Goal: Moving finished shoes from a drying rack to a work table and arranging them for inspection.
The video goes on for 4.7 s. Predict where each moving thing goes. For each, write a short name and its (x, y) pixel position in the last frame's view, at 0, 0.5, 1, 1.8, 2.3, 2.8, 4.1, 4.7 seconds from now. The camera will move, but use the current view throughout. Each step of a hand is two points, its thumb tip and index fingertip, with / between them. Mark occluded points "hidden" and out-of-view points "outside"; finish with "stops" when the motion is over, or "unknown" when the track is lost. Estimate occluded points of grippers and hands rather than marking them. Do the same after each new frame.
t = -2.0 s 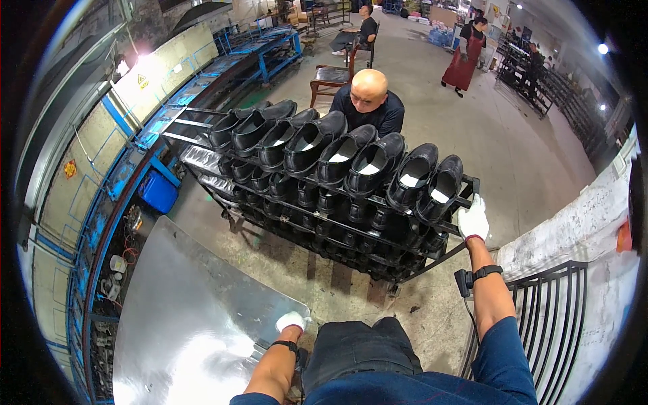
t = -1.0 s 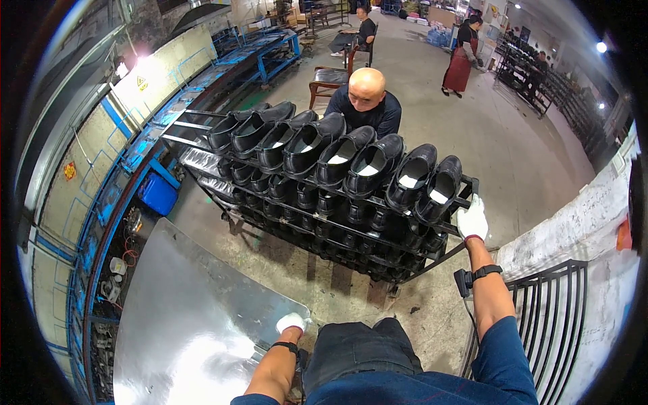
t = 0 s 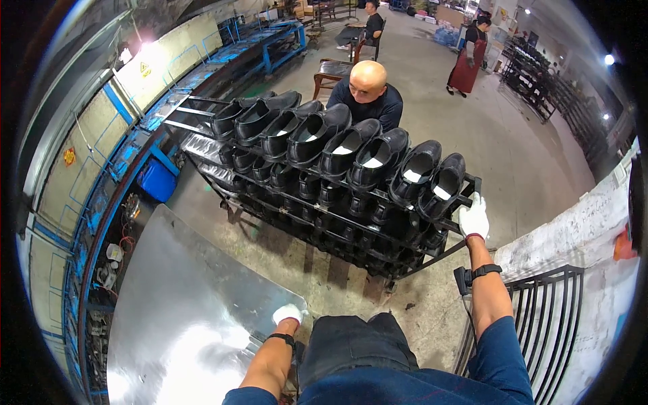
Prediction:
left hand: (301, 312)/(295, 313) (301, 310)/(294, 311) (303, 312)/(288, 312) (248, 311)/(234, 311) (249, 317)/(236, 318) (246, 320)/(234, 322) (258, 329)/(244, 335) (274, 310)/(251, 303)

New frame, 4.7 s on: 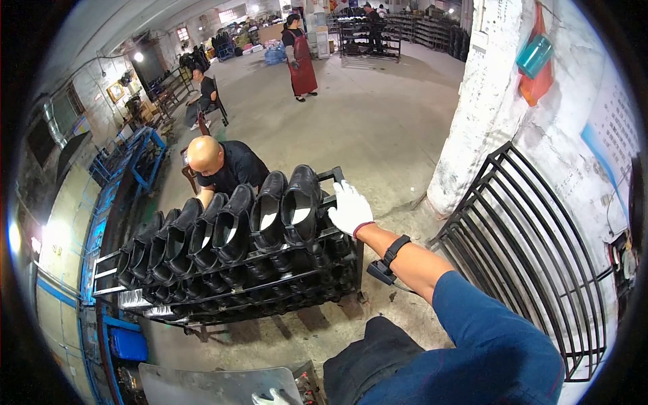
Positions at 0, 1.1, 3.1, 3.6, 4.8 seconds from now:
left hand: (273, 390)/(254, 396) (278, 402)/outside outside outside outside

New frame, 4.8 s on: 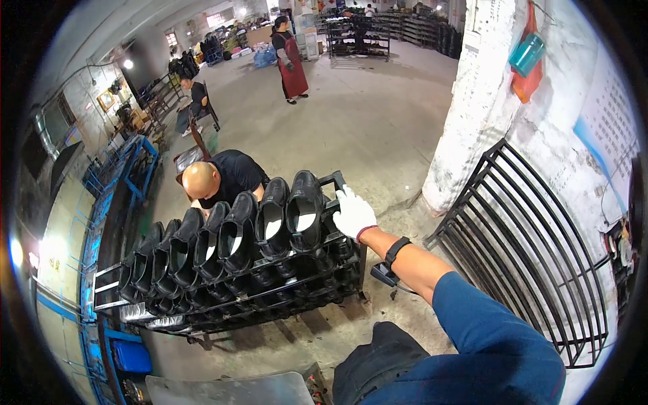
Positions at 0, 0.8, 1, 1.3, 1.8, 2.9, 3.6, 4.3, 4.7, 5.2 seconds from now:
left hand: outside outside outside (279, 397)/(275, 399) outside outside outside outside outside outside
right hand: (340, 212)/(342, 193) (339, 212)/(343, 192) (341, 211)/(343, 193) (342, 211)/(345, 190) (348, 204)/(353, 181) (349, 203)/(351, 180) (346, 205)/(350, 181) (347, 199)/(352, 177) stops

